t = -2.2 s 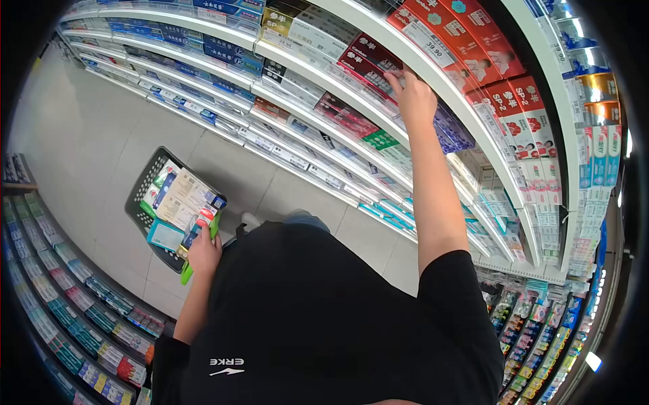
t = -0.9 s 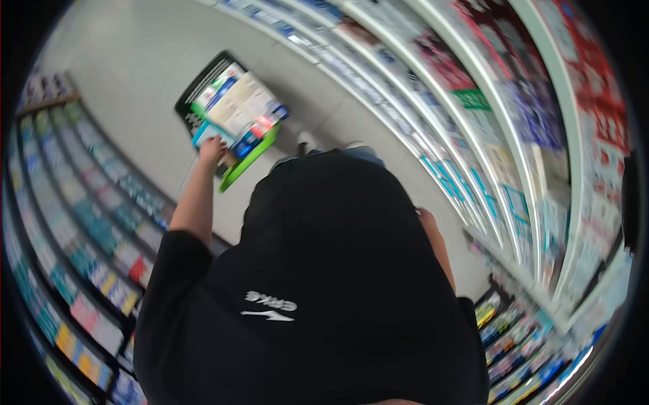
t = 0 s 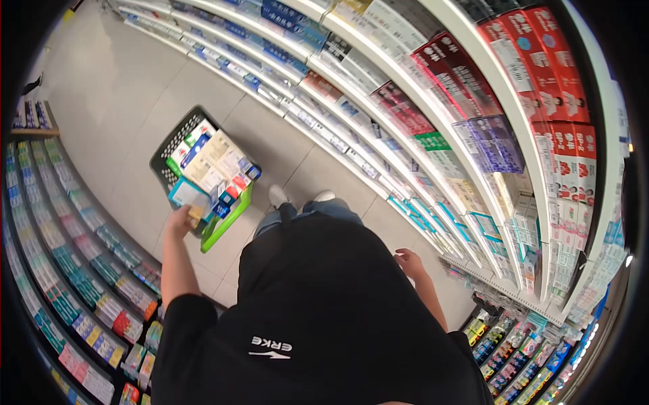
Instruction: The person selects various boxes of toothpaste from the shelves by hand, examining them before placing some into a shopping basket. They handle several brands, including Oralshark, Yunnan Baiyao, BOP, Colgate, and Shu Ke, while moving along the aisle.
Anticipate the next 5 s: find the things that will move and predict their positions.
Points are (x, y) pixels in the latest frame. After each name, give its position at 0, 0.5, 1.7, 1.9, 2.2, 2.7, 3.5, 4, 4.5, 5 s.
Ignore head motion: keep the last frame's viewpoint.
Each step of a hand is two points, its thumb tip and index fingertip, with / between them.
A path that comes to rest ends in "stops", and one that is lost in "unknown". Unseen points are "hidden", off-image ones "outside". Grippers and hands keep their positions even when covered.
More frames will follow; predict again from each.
dark shopping basket with green handle: (204, 172) (204, 172) (204, 172) (204, 172) (196, 171) (176, 150) (159, 110) (163, 101) (165, 93) (164, 85)
gold and white toothpaste box: (203, 206) (253, 164) (305, 189) (372, 137) (390, 111) (365, 3) outside (379, 2) stops
left hand: (188, 205)/(192, 206) (216, 174)/(231, 159) (266, 205)/(271, 160) (246, 202)/(229, 193) (242, 206)/(225, 215) (212, 178)/(198, 186) (180, 143)/(168, 155) stops
right hand: (394, 257)/(397, 253) (379, 190)/(381, 171) (341, 209)/(340, 168) (353, 176)/(368, 134) (372, 134)/(385, 106) (377, 27)/outside (392, 18)/outside (390, 13)/(407, 7) (390, 6)/(402, 7) (392, 5)/(410, 7)

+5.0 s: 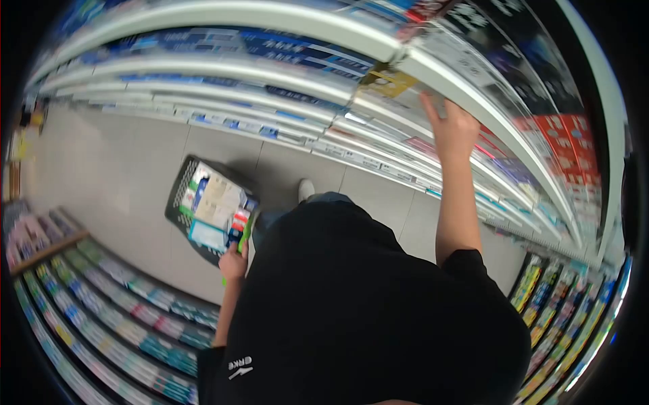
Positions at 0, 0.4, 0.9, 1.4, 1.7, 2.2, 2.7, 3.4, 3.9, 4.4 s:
dark shopping basket with green handle: (212, 209) (195, 227) (192, 223) (192, 223) (192, 223) (192, 223) (202, 207) (158, 204) (125, 204) (107, 200)
gold and white toothpaste box: (411, 93) (423, 89) stops
blue Yunnan toothpaste box: hidden hidden (232, 232) (179, 227) (204, 243) (254, 153) (272, 153) (211, 134) (149, 130) (99, 99)
left hand: (245, 241)/(238, 251) (226, 236)/(228, 244) (227, 237)/(225, 239) (170, 262)/(166, 243) (175, 283)/(175, 244) (228, 229)/(213, 229) (237, 245)/(225, 252) (199, 219)/(192, 229) (169, 203)/(167, 215) (145, 191)/(146, 202)
right hand: (425, 94)/(443, 92) (428, 103)/(445, 96) (383, 161)/(378, 153) (278, 178)/(265, 153) (258, 214)/(208, 179) (288, 183)/(286, 148) (306, 155)/(277, 146) (223, 121)/(201, 149) (149, 136)/(152, 137) (98, 132)/(107, 87)

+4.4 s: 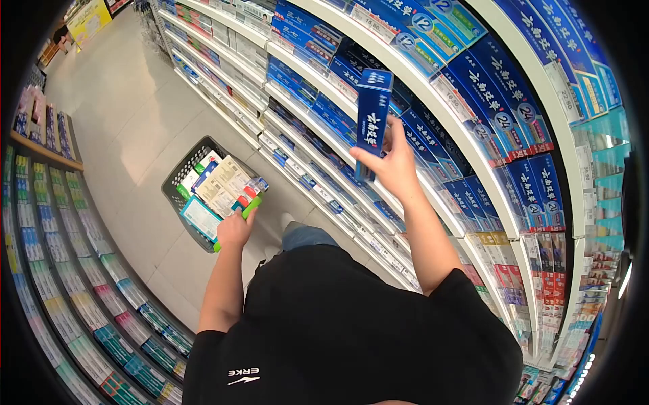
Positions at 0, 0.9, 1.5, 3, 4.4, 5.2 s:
dark shopping basket with green handle: (213, 192) (189, 155) (183, 150) (175, 150) (176, 154) (178, 155)
blue Yunnan toothpaste box: (372, 124) (366, 71) (369, 71) (359, 61) (368, 71) (370, 77)
left hand: (255, 211)/(239, 218) (216, 172)/(203, 186) (205, 161)/(194, 174) (195, 151)/(184, 164) stops
right hand: (352, 153)/(379, 121) (366, 90)/(388, 64) (362, 83)/(382, 63) (328, 44)/(347, 39) (348, 75)/(377, 62) (407, 132)/(435, 124)

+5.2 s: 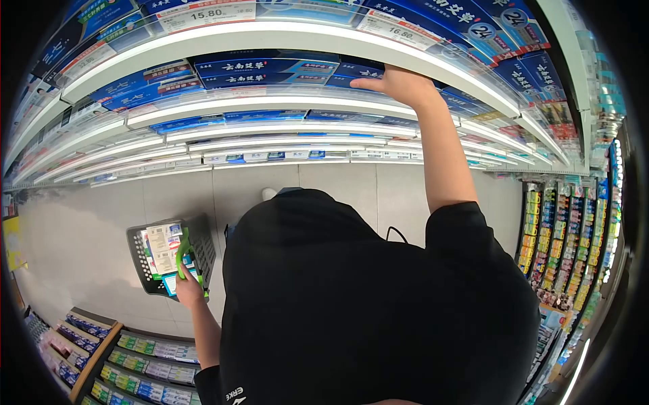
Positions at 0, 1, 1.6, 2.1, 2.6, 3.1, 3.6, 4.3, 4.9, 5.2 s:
dark shopping basket with green handle: (169, 257) (166, 258) (166, 252) (166, 252) (166, 252) (157, 252) (152, 255) (127, 256) (108, 255) (101, 257)
white and teal BOP toothpaste box: hidden hidden (181, 262) (188, 251) (140, 280) (134, 221) (116, 184) (106, 166) (80, 112) (83, 105)
left hand: (182, 264)/(181, 273) (179, 267)/(181, 279) (178, 270)/(173, 274) (190, 262)/(174, 256) (130, 291)/(132, 292) (166, 270)/(156, 255) (155, 263)/(152, 260) (122, 259)/(121, 260) (103, 256)/(102, 256) (96, 256)/(96, 256)
right hand: (352, 87)/(373, 49) (363, 73)/(374, 33) (318, 145)/(316, 125) (318, 247)/(322, 235) (183, 245)/(167, 224) (125, 256)/(114, 231) (78, 224)/(82, 201) (79, 186)/(85, 165) (54, 147)/(56, 122) (55, 141)/(62, 116)

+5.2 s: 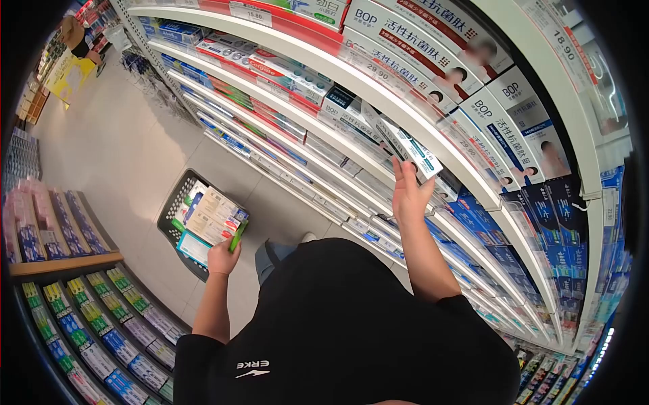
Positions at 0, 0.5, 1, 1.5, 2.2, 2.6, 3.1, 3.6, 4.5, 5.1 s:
red and teal Colgate toothpaste box: (313, 303) (313, 303) (313, 303) (313, 303) (313, 303) (313, 303) (227, 225) (182, 220) (224, 178) (268, 71)
left hand: (239, 243)/(232, 239) (233, 241)/(227, 237) (231, 241)/(226, 236) (232, 241)/(225, 235) (231, 240)/(225, 235) (224, 235)/(222, 239) (230, 237)/(218, 213) (172, 225)/(164, 219) (182, 214)/(201, 209) (229, 243)/(218, 237)
right hand: (402, 163)/(419, 150) (419, 167)/(437, 158) (414, 161)/(428, 152) (413, 161)/(424, 157) (411, 162)/(434, 150) (426, 172)/(453, 158) (383, 261)/(391, 244) (349, 246)/(352, 236) (206, 208)/(226, 145) (280, 98)/(276, 67)

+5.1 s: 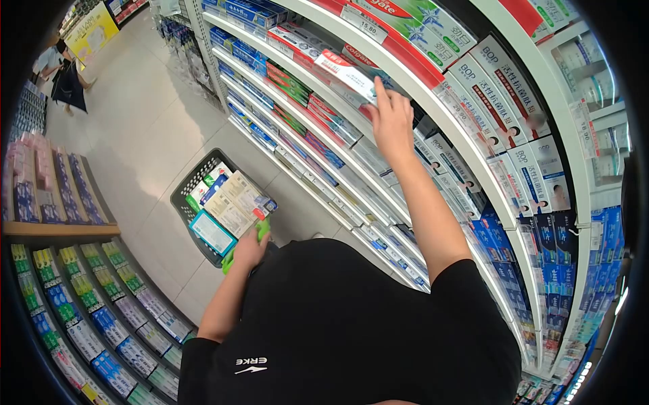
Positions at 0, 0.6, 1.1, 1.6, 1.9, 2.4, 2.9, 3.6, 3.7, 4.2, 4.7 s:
dark shopping basket with green handle: (222, 207) (221, 207) (219, 205) (205, 187) (197, 178) (190, 163) (191, 148) (192, 142) (188, 141) (185, 147) (185, 147)
red and teal Colgate toothpaste box: (353, 79) (368, 74) (364, 69) (366, 67) (366, 65) (366, 64) (368, 73) (362, 73) (367, 73) (348, 61) (348, 61)
red and white toothpaste box: (260, 213) (260, 213) (260, 213) (260, 213) (260, 213) (260, 213) (260, 213) (260, 213) (260, 213) (220, 171) (201, 157)
left hand: (268, 233)/(254, 225) (267, 234)/(256, 233) (263, 231)/(251, 231) (246, 217)/(234, 218) (234, 204)/(223, 205) (221, 184)/(211, 184) (212, 174)/(202, 175) (212, 171)/(203, 173) (212, 168)/(204, 173) (223, 163)/(209, 150) (188, 150)/(186, 143)
right hand: (371, 108)/(377, 82) (382, 94)/(388, 78) (357, 85)/(384, 61) (356, 85)/(387, 67) (354, 84)/(389, 65) (354, 82)/(388, 73) (358, 85)/(388, 88) (358, 82)/(385, 82) (361, 85)/(393, 81) (354, 99)/(355, 75) (295, 117)/(294, 103)

